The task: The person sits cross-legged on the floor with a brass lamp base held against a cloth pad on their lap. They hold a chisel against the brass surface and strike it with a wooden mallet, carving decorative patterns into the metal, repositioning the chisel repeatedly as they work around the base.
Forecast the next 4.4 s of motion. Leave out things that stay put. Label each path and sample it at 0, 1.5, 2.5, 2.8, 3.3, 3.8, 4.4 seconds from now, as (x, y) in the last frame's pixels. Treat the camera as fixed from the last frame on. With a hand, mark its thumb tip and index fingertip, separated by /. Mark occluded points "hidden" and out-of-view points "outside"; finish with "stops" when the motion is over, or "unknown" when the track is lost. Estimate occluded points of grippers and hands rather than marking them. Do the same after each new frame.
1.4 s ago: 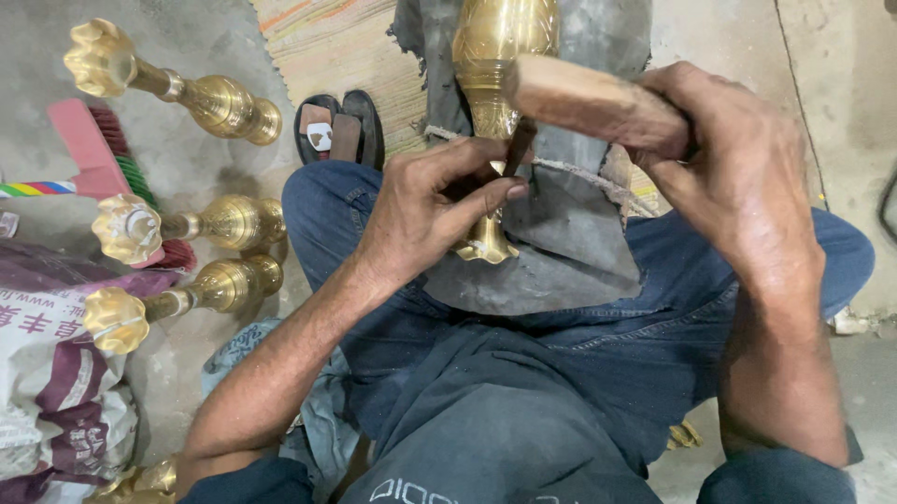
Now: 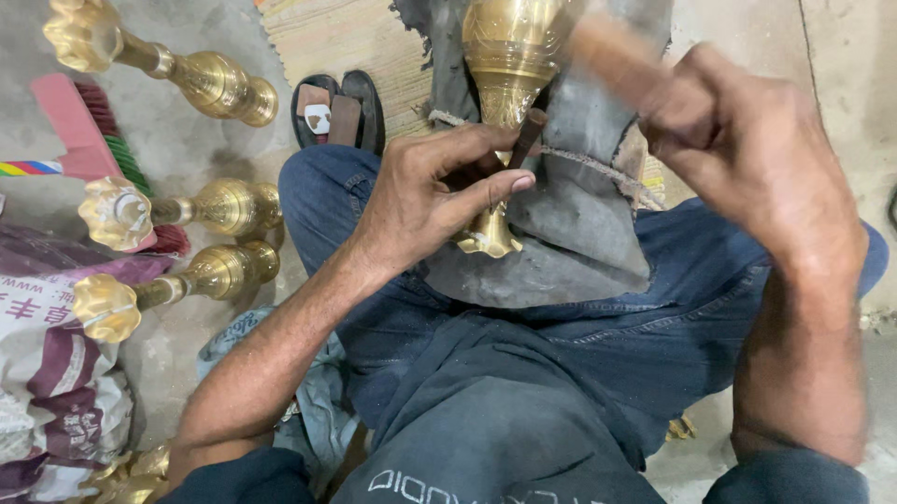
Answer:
wooden mallet: (638, 77) (645, 70) (621, 99) (662, 43) (653, 56) (644, 67) (628, 98)
right hand: (655, 141)/(681, 99) (662, 133)/(696, 89) (655, 133)/(686, 84) (658, 116)/(700, 77) (652, 131)/(680, 96) (665, 115)/(697, 73) (656, 131)/(685, 82)

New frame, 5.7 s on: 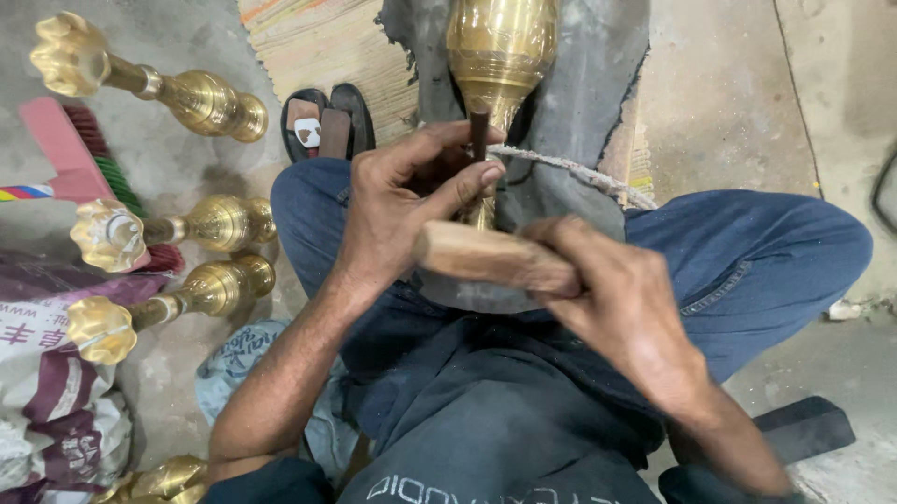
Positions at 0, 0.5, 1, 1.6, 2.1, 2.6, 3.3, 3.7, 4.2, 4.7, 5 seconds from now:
wooden mallet: (512, 260) (623, 107) (616, 106) (661, 72) (596, 122) (640, 82) (592, 116) (619, 82) (599, 112) (606, 102) (601, 108)
dark metal chisel: (479, 140) (515, 147) (514, 145) (507, 143) stops
left hand: (491, 178)/(485, 134) (513, 187)/(507, 140) (510, 188)/(507, 144) (509, 183)/(501, 140) (506, 187)/(499, 147) (505, 186)/(498, 135) (504, 187)/(492, 146) (505, 185)/(497, 138) (501, 181)/(491, 137) (505, 183)/(494, 133) (506, 182)/(497, 132)
right hand: (540, 276)/(546, 238) (635, 156)/(659, 102) (638, 156)/(666, 124) (624, 138)/(652, 109) (626, 161)/(646, 112) (638, 121)/(676, 102) (640, 148)/(659, 110) (630, 126)/(666, 105) (642, 143)/(668, 109) (636, 134)/(659, 95) (645, 131)/(670, 93)

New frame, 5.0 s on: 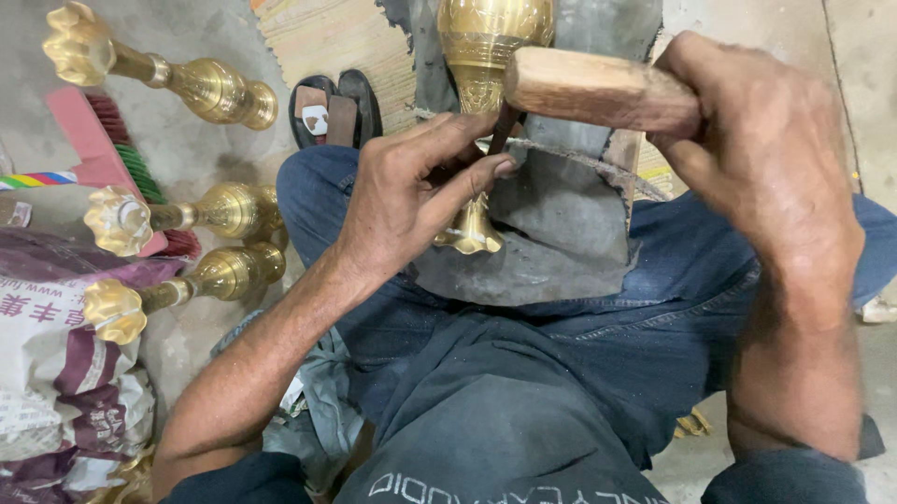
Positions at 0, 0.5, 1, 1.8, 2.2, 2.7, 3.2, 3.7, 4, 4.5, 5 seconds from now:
wooden mallet: (610, 92) (620, 74) (618, 83) (660, 37) (602, 80) (604, 70) (591, 98) (594, 63) (585, 71) (605, 260) (608, 136)
dark metal chisel: (502, 132) (501, 124) (500, 128) (494, 128) (492, 129) (482, 130) (484, 149) (487, 135) (486, 141) (409, 183) (414, 100)
left hand: (506, 171)/(498, 119) (502, 171)/(494, 120) (502, 173)/(496, 122) (498, 173)/(483, 120) (498, 169)/(487, 113) (489, 172)/(478, 126) (485, 179)/(477, 128) (493, 175)/(480, 127) (491, 182)/(476, 138) (410, 184)/(401, 166) (427, 122)/(418, 99)
right hand: (657, 117)/(684, 74) (649, 112)/(675, 75) (652, 116)/(674, 73) (651, 122)/(672, 72) (657, 102)/(680, 50) (657, 110)/(677, 69) (648, 111)/(670, 57) (629, 100)/(668, 50) (637, 120)/(660, 80) (603, 189)/(629, 204) (612, 119)/(635, 117)

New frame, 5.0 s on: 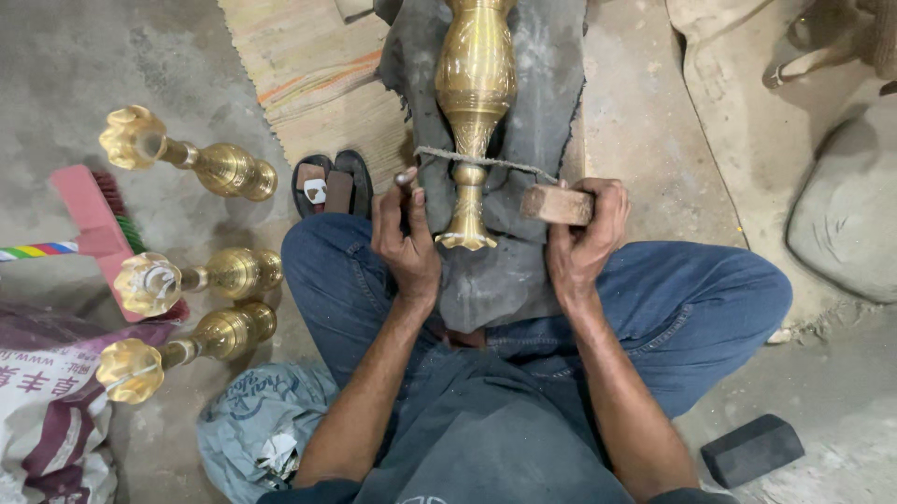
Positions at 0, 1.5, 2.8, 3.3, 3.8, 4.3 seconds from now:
wooden mallet: (561, 206) (650, 224) (690, 346) (592, 280) (632, 256) (713, 201)
dark metal chisel: (406, 179) (453, 290) (438, 317) (415, 262) (413, 287) (434, 289)
gray rope: (502, 164) (525, 151) (537, 238) (489, 249) (515, 243) (565, 209)
left hand: (417, 196)/(410, 178) (447, 299)/(447, 281) (435, 325)/(434, 308) (421, 271)/(417, 256) (405, 288)/(403, 270) (430, 295)/(429, 273)
right hand: (562, 193)/(579, 192) (658, 159)/(627, 176) (648, 357)/(672, 357) (583, 304)/(588, 279) (606, 283)/(621, 271) (681, 222)/(712, 201)

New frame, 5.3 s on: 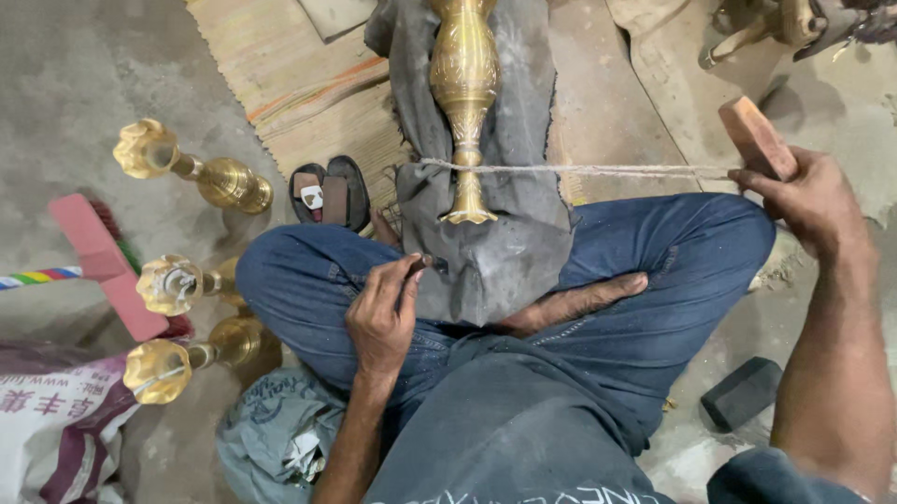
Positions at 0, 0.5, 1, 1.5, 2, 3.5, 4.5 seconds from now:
wooden mallet: (764, 146) hidden hidden hidden (738, 306) (505, 255) (520, 251)
dark metal chisel: (423, 263) (444, 276) (458, 282) (447, 267) (412, 266) (419, 189) (419, 181)
gray rope: (582, 169) (505, 175) (510, 176) (507, 180) (518, 175) stops
left hand: (416, 276)/(410, 257) (433, 289)/(430, 269) (447, 292)/(446, 270) (439, 280)/(438, 260) (417, 268)/(410, 253) (440, 191)/(425, 169) (433, 198)/(428, 183)
right hand: (715, 171)/(734, 162) (651, 217)/(632, 219) (667, 237)/(651, 239) (682, 234)/(667, 238) (729, 268)/(725, 275) (488, 267)/(466, 241) (503, 256)/(483, 220)

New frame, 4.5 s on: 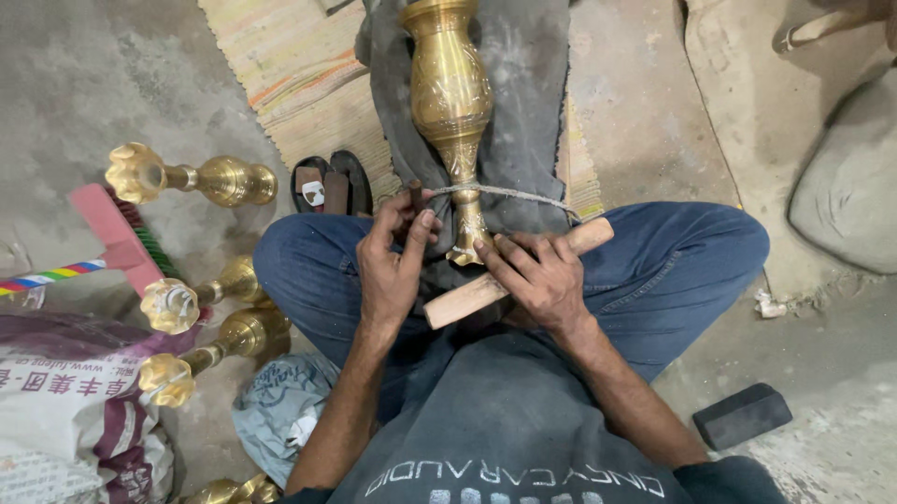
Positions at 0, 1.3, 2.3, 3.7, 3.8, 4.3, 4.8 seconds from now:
wooden mallet: (519, 273) (529, 292) (550, 139) (574, 137) (574, 135) (563, 145) (562, 124)
dark metal chisel: (416, 196) (478, 173) (482, 178) (492, 185) stops
left hand: (429, 217)/(426, 196) (488, 193)/(474, 160) (488, 199)/(475, 166) (498, 209)/(485, 178) (497, 208)/(485, 174) (497, 206)/(482, 175) (494, 205)/(478, 178)
right hand: (501, 274)/(482, 239) (528, 288)/(529, 248) (587, 150)/(601, 121) (596, 164)/(603, 129) stops

